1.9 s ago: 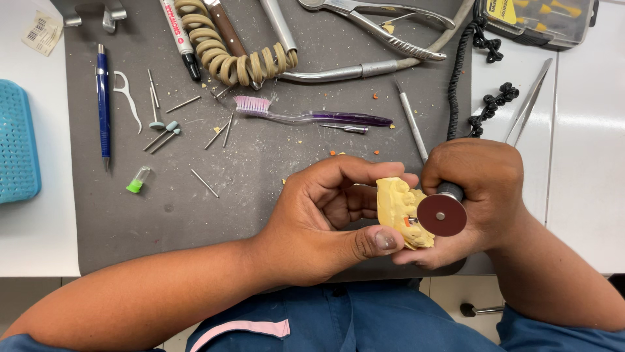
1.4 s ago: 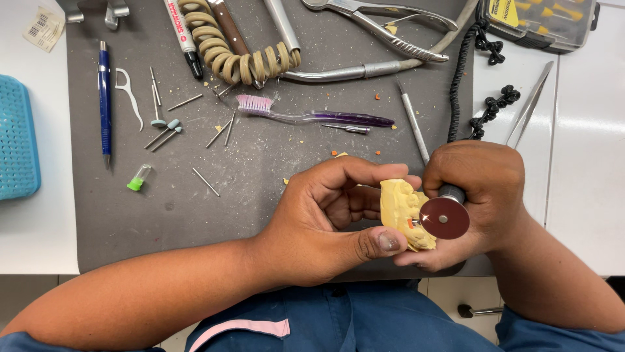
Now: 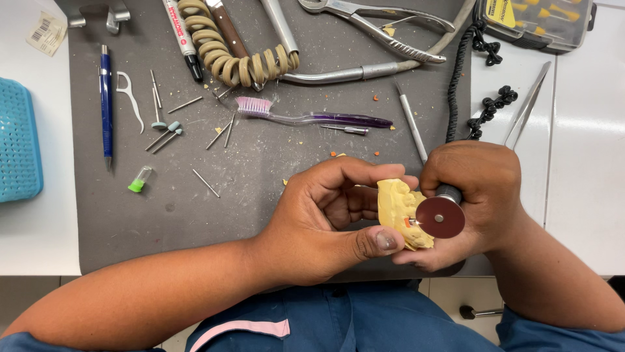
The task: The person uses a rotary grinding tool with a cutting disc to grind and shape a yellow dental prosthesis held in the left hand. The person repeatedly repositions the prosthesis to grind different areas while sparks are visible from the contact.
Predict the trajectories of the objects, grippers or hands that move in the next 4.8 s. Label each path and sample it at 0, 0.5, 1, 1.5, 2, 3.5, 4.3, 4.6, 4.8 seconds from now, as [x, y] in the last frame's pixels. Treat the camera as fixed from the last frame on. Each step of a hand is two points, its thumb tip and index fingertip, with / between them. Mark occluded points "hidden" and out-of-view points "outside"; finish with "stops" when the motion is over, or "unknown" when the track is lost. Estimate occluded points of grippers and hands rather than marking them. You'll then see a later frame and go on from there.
yellow dental model with metal posts: [401, 213] [380, 198] [376, 198] [376, 192] [373, 197] [372, 188] [377, 186] stops
black rotary tool with cutting disc: [448, 196] [447, 170] [443, 176] [442, 187] [440, 189] [429, 180] [439, 177] stops
left hand: [388, 240]/[395, 181] [382, 240]/[343, 187] [385, 245]/[334, 201] [380, 239]/[353, 199] [383, 237]/[341, 196] [381, 223]/[350, 192] [390, 222]/[356, 196] stops
right hand: [395, 253]/[438, 197] [393, 227]/[438, 180] [390, 219]/[431, 184] [393, 218]/[431, 191] [384, 234]/[434, 195] [383, 217]/[423, 189] [394, 219]/[433, 186] stops

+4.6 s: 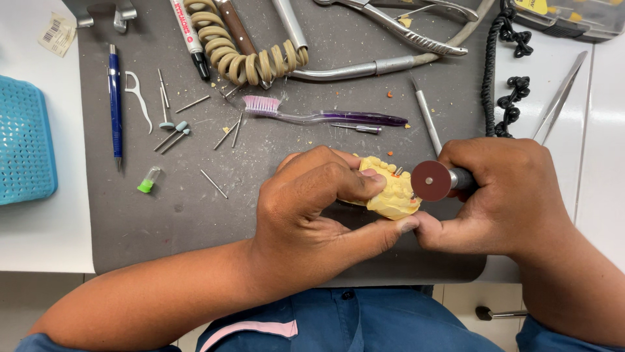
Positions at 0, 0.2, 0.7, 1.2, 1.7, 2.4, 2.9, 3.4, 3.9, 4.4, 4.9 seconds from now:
yellow dental model with metal posts: [390, 189] [390, 189] [389, 188] [390, 187] [388, 182] [387, 190] [388, 183] [335, 113] [298, 85] [294, 106] [304, 106]
black rotary tool with cutting disc: [460, 178] [460, 179] [459, 178] [460, 177] [460, 172] [461, 178] [474, 175] [448, 92] [446, 95] [429, 103] [444, 107]
left hand: [405, 227]/[369, 198] [404, 228]/[368, 198] [404, 226]/[366, 197] [404, 225]/[365, 200] [403, 220]/[363, 192] [398, 238]/[350, 198] [380, 217]/[367, 150] [293, 107]/[322, 49] [268, 75]/[290, 24] [269, 97]/[294, 59] [279, 106]/[300, 62]
right hand: [409, 220]/[451, 184] [409, 219]/[449, 184] [411, 218]/[451, 187] [411, 217]/[452, 180] [409, 212]/[451, 179] [404, 220]/[444, 183] [414, 220]/[453, 174] [425, 106]/[435, 85] [425, 102]/[438, 77] [414, 115]/[431, 90] [427, 118]/[442, 96]

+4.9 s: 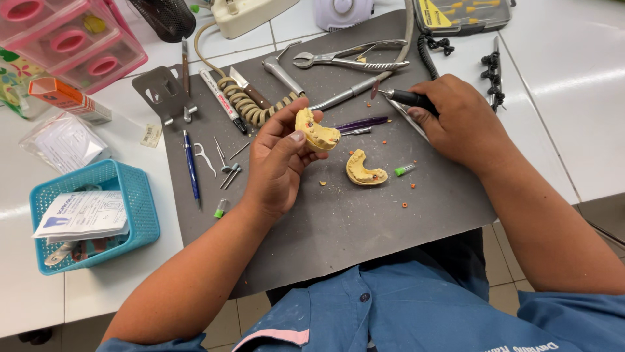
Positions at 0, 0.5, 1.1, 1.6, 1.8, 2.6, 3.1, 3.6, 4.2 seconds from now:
yellow dental model with metal posts: [315, 131] [318, 135] [330, 132] [350, 161] [358, 167] [368, 179] stops
black rotary tool with cutting disc: [417, 100] [415, 107] [433, 110] stops
left hand: [299, 135]/[304, 104] [303, 138]/[307, 106] [326, 145]/[315, 105] [357, 191]/[325, 166] [364, 199]/[337, 171] [363, 207]/[339, 171] [366, 210]/[340, 176] stops
right hand: [409, 112]/[414, 94] [412, 118]/[410, 98] [492, 130]/[545, 17] [366, 162]/[377, 119] [380, 182]/[387, 147] [397, 206]/[404, 177] [400, 208]/[406, 177] stops

